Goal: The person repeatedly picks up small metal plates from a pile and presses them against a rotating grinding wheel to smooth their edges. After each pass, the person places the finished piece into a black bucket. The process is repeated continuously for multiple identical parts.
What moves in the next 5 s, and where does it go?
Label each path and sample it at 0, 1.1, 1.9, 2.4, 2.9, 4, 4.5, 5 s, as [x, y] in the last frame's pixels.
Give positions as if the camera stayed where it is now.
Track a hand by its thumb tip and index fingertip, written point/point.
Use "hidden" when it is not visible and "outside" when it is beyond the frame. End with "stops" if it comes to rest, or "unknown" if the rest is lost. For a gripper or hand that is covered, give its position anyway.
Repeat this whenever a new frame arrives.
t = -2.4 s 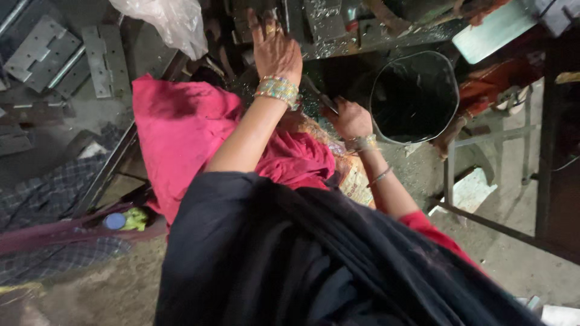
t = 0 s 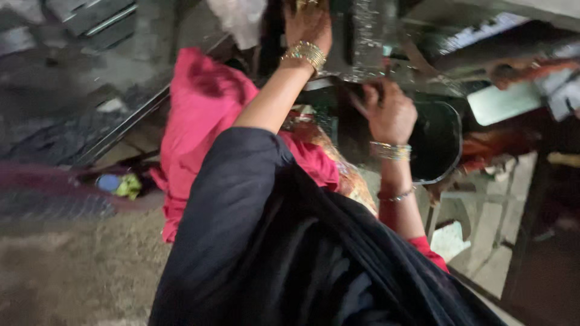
bent metal lever handle: [353, 98] [359, 90] [354, 94] [349, 94] [338, 116] [342, 110] [340, 106] [344, 99]
steel hinge: hidden hidden [69, 68] [320, 51] [312, 38] [312, 25] [312, 20] [309, 16]
left hand: [324, 18]/[323, 1] [127, 113]/[103, 68] [74, 78]/[52, 44] [326, 77]/[328, 62] [324, 70]/[320, 48] [324, 53]/[321, 46] [325, 22]/[323, 20] [324, 31]/[325, 21]
right hand: [367, 90]/[377, 89] [386, 91]/[391, 90] [375, 92]/[382, 92] [362, 95]/[373, 95] [340, 124]/[351, 124] [342, 122]/[355, 128] [343, 124]/[359, 128] [355, 107]/[365, 106]

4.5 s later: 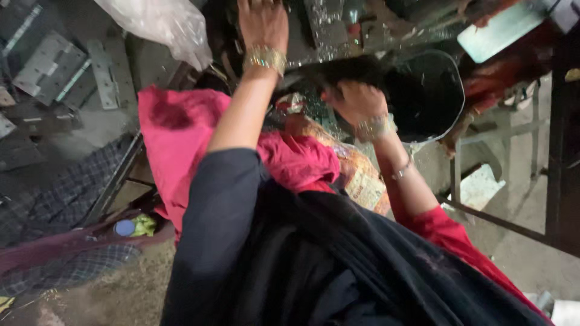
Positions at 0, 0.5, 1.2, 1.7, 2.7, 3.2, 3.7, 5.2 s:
bent metal lever handle: [321, 86] [319, 79] [326, 83] [324, 90] [322, 100] [321, 101] [321, 102] [320, 71]
steel hinge: hidden hidden [281, 18] [265, 24] [266, 22] [263, 15] hidden hidden
steel hinge: [111, 73] [111, 73] [111, 73] [111, 73] [111, 73] [111, 73] [111, 73] [229, 52]
left hand: [276, 6]/[275, 3] [277, 16]/[276, 4] [295, 37]/[281, 29] [298, 38]/[290, 22] [292, 44]/[282, 28] [287, 24]/[280, 4] unknown
right hand: [328, 103]/[347, 103] [333, 85]/[343, 80] [329, 95]/[343, 80] [332, 104]/[347, 101] [329, 113]/[342, 116] [325, 116]/[340, 117] [326, 118]/[338, 118] [334, 55]/[352, 51]

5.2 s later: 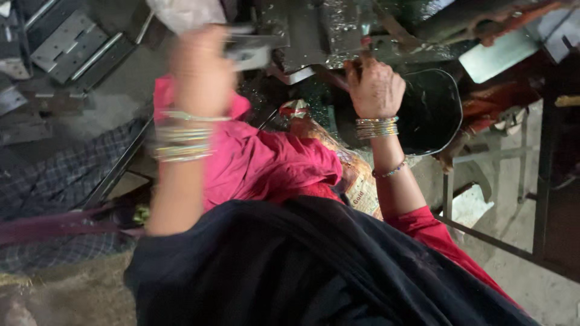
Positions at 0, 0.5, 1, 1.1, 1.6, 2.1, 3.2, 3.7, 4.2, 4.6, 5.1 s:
bent metal lever handle: [332, 78] [328, 79] [331, 91] [330, 94] [330, 103] [328, 106] [331, 98] [329, 88] [335, 95] [343, 90] [334, 86]
steel hinge: [249, 50] [285, 41] [284, 31] [283, 32] [282, 31] [283, 36] [279, 26] [278, 17] [278, 8] hidden hidden
steel hinge: hidden hidden hidden hidden hidden hidden hidden hidden hidden [298, 19] [283, 39]
left hand: [227, 62]/[234, 48] [306, 68]/[301, 48] [306, 57]/[297, 49] [306, 60]/[298, 46] [307, 60]/[297, 43] [305, 64]/[298, 47] [302, 55]/[299, 55] unknown
right hand: [346, 63]/[363, 62] [336, 83]/[354, 82] [339, 108]/[351, 105] [337, 111]/[347, 109] [335, 109]/[351, 114] [332, 116]/[341, 118] [340, 106]/[347, 107] [342, 99]/[358, 111] [346, 84]/[355, 89] [365, 58]/[364, 73] [352, 66]/[357, 72]

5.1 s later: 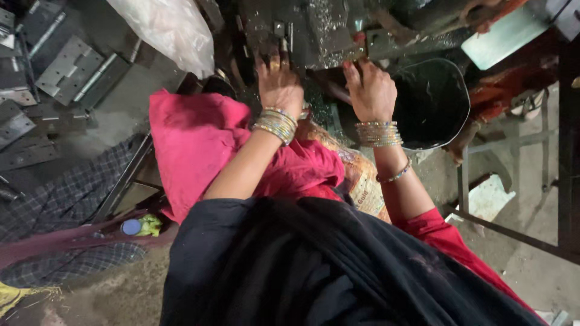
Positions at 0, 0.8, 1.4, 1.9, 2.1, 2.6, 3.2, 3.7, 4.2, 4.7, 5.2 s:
bent metal lever handle: [330, 87] [318, 114] [305, 70] [301, 70] [297, 72] [314, 74] [319, 101] [319, 99] [326, 99] [330, 79] [329, 76]
steel hinge: [276, 43] [268, 48] [266, 26] [266, 24] [268, 30] [270, 24] [265, 14] outside hidden hidden hidden
steel hinge: [70, 70] [70, 70] [70, 70] [70, 70] [70, 70] [70, 70] [70, 70] [70, 70] [70, 70] [70, 70] [82, 59]
left hand: [294, 77]/[291, 69] [280, 70]/[277, 60] [286, 66]/[277, 46] [285, 60]/[276, 40] [274, 63]/[269, 60] [286, 43]/[278, 35] [286, 38]/[278, 19] [276, 15]/[269, 8] [287, 29]/[284, 17] [223, 91]/[228, 88] [72, 63]/[56, 54]
right hand: [346, 66]/[352, 71] [320, 128]/[331, 127] [307, 76]/[323, 81] [303, 74]/[321, 79] [302, 80]/[320, 86] [313, 80]/[336, 79] [326, 110]/[341, 112] [325, 109]/[341, 109] [326, 104]/[343, 101] [348, 48]/[356, 55] [357, 55]/[358, 53]

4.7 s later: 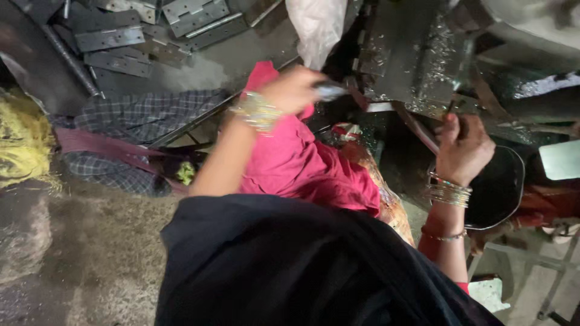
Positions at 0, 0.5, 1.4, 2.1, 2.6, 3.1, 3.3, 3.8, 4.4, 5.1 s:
bent metal lever handle: [417, 129] [418, 126] [413, 120] [413, 125] [396, 137] [392, 138] [388, 142] [387, 141] [396, 136] [381, 145]
steel hinge: [195, 13] [210, 13] [217, 37] [389, 80] [380, 68] [381, 65] [379, 63] [379, 57] [385, 43] [390, 26]
left hand: [318, 96]/[321, 94] [199, 12]/outside [214, 53]/[196, 28] [379, 114]/[373, 120] [387, 95]/[384, 85] [390, 102]/[388, 81] [385, 97]/[381, 85] [389, 82]/[387, 73] [394, 53]/[388, 50] [393, 45]/[401, 21]
right hand: [451, 112]/[452, 121] [455, 121]/[456, 119] [438, 112]/[446, 112] [429, 115]/[442, 118] [398, 146]/[413, 148] [394, 149]/[406, 161] [384, 156]/[389, 163] [393, 158]/[393, 150] [408, 144]/[409, 163] [386, 158]/[388, 164]

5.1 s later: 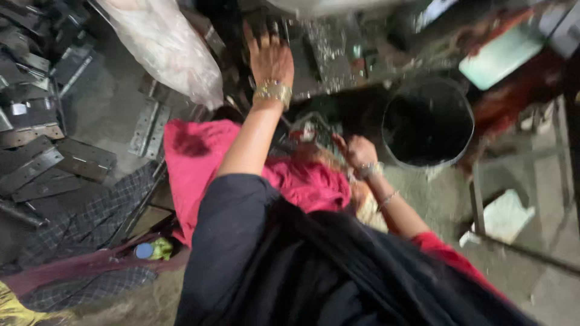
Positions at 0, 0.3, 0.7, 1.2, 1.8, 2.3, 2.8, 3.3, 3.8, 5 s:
bent metal lever handle: [328, 129] [329, 112] [330, 104] [332, 106] [333, 125] [328, 126] [327, 125] [326, 126] [329, 124] [329, 102]
steel hinge: [150, 129] [150, 129] [150, 129] [150, 129] [150, 129] [150, 129] [150, 129] [150, 129] [150, 129] [194, 107]
steel hinge: hidden hidden [281, 41] [280, 64] [272, 62] [275, 65] [272, 59] [271, 48] [259, 45] hidden
left hand: [281, 45]/[276, 21] [284, 55]/[282, 43] [300, 77]/[303, 60] [295, 87]/[291, 72] [298, 79]/[290, 62] [296, 88]/[292, 73] [295, 75]/[289, 56] [290, 58]/[284, 44] [279, 55]/[275, 34] [173, 125]/[169, 100]
right hand: [338, 139]/[344, 142] [342, 99]/[347, 101] [348, 81]/[347, 92] [347, 82]/[358, 98] [337, 121]/[353, 121] [343, 131]/[350, 129] [336, 140]/[343, 134] [335, 135]/[343, 137] [337, 137]/[347, 147] [335, 109]/[359, 105]

